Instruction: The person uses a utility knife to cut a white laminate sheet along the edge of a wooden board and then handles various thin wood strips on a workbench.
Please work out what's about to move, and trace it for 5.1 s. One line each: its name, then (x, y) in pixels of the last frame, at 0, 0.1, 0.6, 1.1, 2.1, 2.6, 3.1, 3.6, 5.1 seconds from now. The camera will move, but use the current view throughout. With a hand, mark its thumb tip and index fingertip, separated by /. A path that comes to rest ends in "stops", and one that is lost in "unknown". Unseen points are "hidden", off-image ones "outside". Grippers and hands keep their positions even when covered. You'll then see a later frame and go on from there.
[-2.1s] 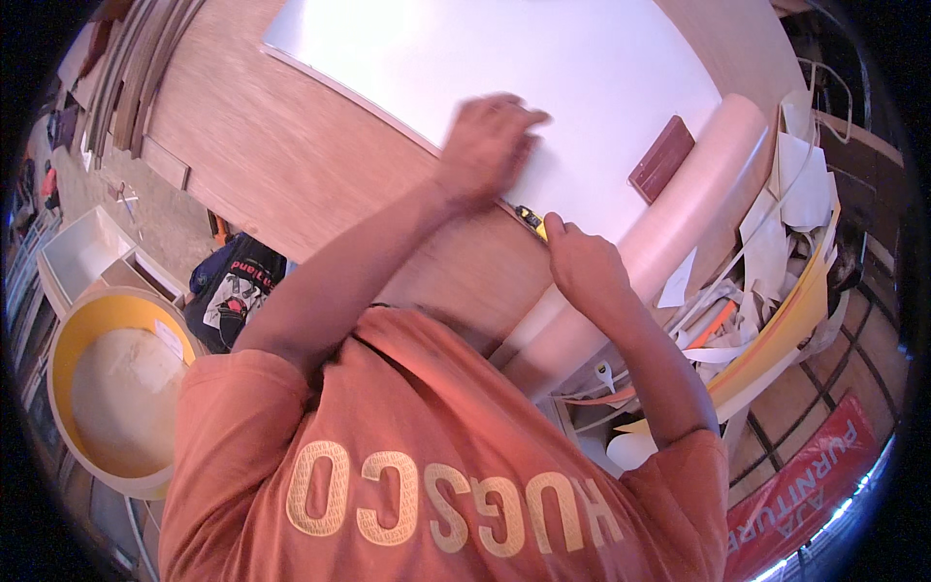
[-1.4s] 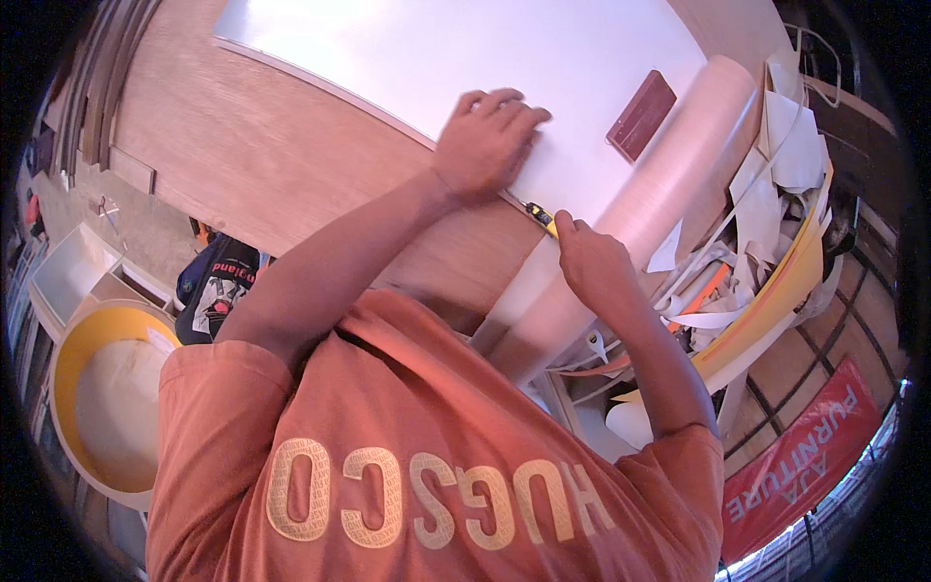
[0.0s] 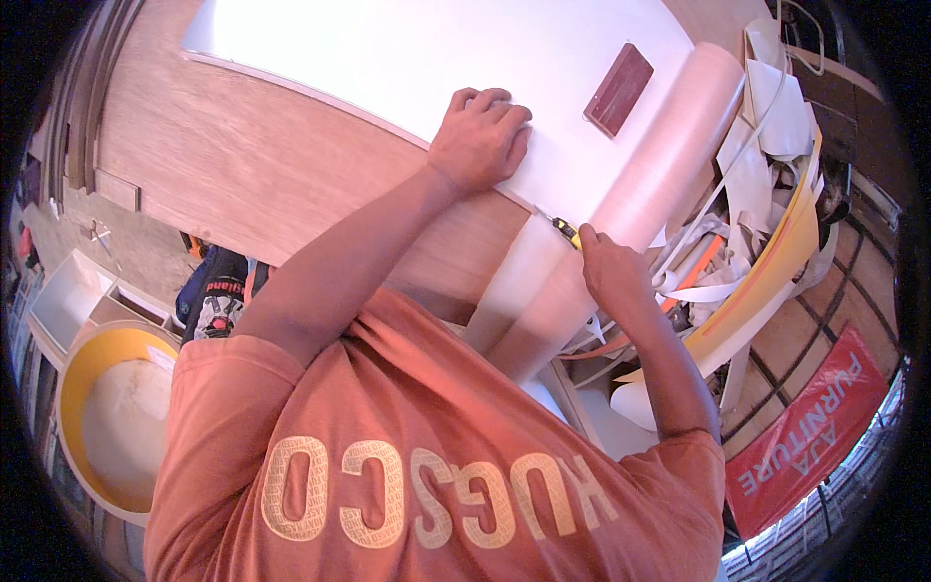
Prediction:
yellow and black utility knife: (569, 233) (567, 231) (571, 232) (527, 250) (522, 241) (513, 253) (445, 251) (446, 223) (459, 249)
long thin wooden guide strip: (364, 113) (364, 113) (364, 113) (364, 113) (364, 113) (364, 113) (354, 84) (174, 113) outside
left hand: (523, 130)/(524, 117) (522, 130)/(523, 117) (522, 133)/(523, 122) (517, 137)/(518, 130) (516, 135)/(516, 124) (519, 126)/(516, 119) (417, 136)/(422, 116) (156, 106)/(163, 89) (76, 130)/(70, 119)
right hand: (591, 250)/(592, 241) (591, 250)/(592, 241) (591, 254)/(592, 242) (507, 267)/(537, 247) (502, 259)/(526, 249) (499, 267)/(512, 261) (454, 261)/(465, 237) (457, 233)/(477, 201) (117, 110)/(139, 83)

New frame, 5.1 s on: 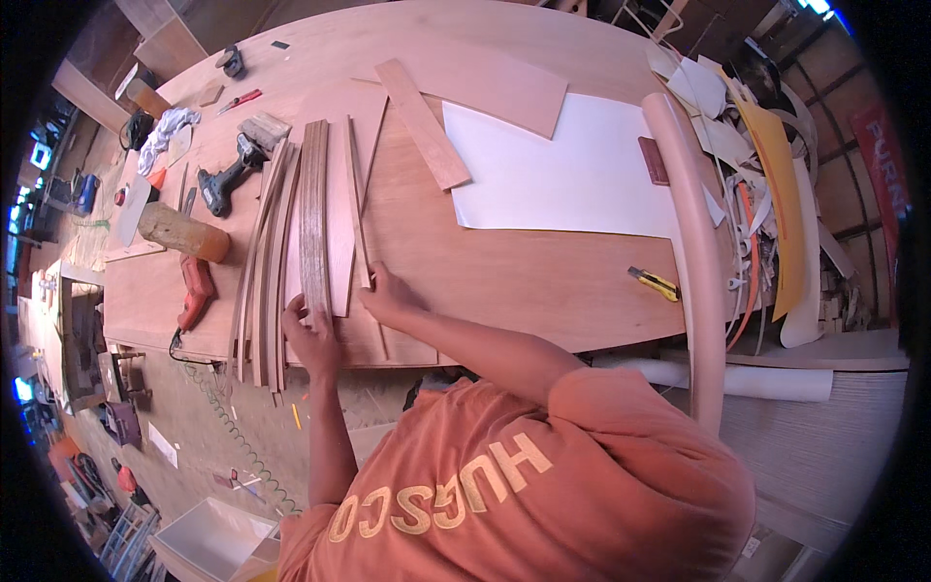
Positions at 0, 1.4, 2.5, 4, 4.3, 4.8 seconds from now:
long thin wooden guide strip: (358, 204) (565, 142) (541, 223) stops
narrow wood-grain laminate strip: (314, 226) (368, 231) hidden hidden hidden hidden
left hand: (319, 305)/(302, 295) (561, 153)/(554, 146) (440, 233)/(444, 221) (437, 234)/(439, 225) (436, 233)/(440, 225) (450, 230)/(454, 223)
right hand: (366, 291)/(377, 271) (622, 238)/(618, 223) (627, 227)/(616, 222) (616, 228)/(606, 221) unknown

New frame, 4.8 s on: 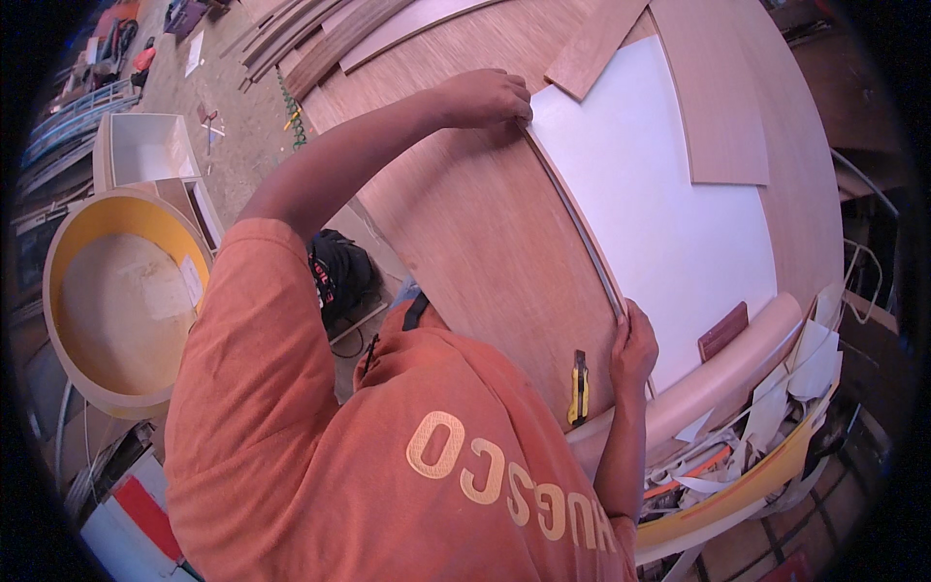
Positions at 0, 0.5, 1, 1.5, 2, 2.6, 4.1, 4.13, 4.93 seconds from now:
yellow and black utility knife: (577, 388) (577, 388) (577, 388) (577, 388) (577, 388) (577, 388) (577, 388) (577, 388) (612, 358)
long thin wooden guide strip: (573, 212) (582, 241) (584, 250) (585, 252) (586, 255) (588, 257) (585, 245) (585, 246) (535, 167)
left hand: (514, 115)/(525, 117) (500, 107)/(510, 113) (502, 101)/(511, 101) (501, 100)/(509, 99) (504, 102)/(510, 100) (502, 101)/(511, 101) (512, 101)/(508, 94) (511, 100)/(507, 92) (551, 158)/(518, 112)
right hand: (626, 318)/(629, 301) (636, 364)/(646, 349) (636, 375)/(642, 368) (637, 380)/(643, 373) (639, 383)/(642, 375) (641, 388)/(644, 379) (640, 380)/(644, 382) (640, 378)/(644, 380) (592, 368)/(605, 361)

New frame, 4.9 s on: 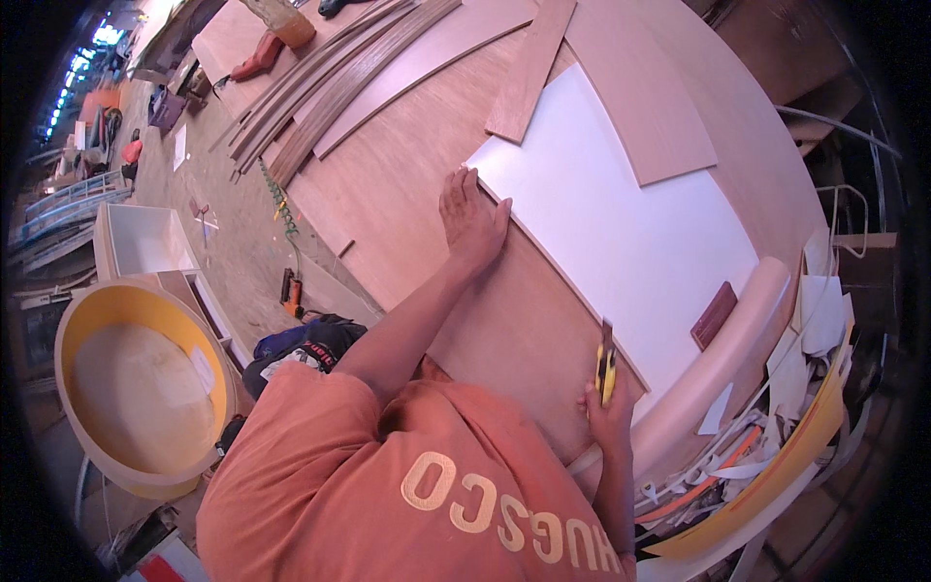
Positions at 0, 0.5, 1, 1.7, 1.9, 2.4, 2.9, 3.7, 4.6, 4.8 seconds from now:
yellow and black utility knife: (605, 371) (508, 195) (495, 197) (491, 193) (489, 191) (525, 232) (527, 231) (556, 267) (617, 356) (617, 356)
left hand: (506, 202)/(469, 168) (493, 214)/(471, 186) (489, 215)/(474, 189) (483, 223)/(474, 189) (478, 223)/(473, 188) (477, 217)/(472, 186) (511, 153)/(526, 134) (556, 188)/(569, 168) (597, 245)/(613, 233) (603, 256)/(620, 247)
right hand: (588, 384)/(600, 376) (512, 212)/(523, 204) (504, 214)/(514, 206) (504, 211)/(513, 204) (505, 205)/(511, 203) (542, 243)/(545, 243) (545, 243)/(548, 241) (576, 285)/(578, 281) (630, 367)/(632, 364) (632, 371)/(635, 367)

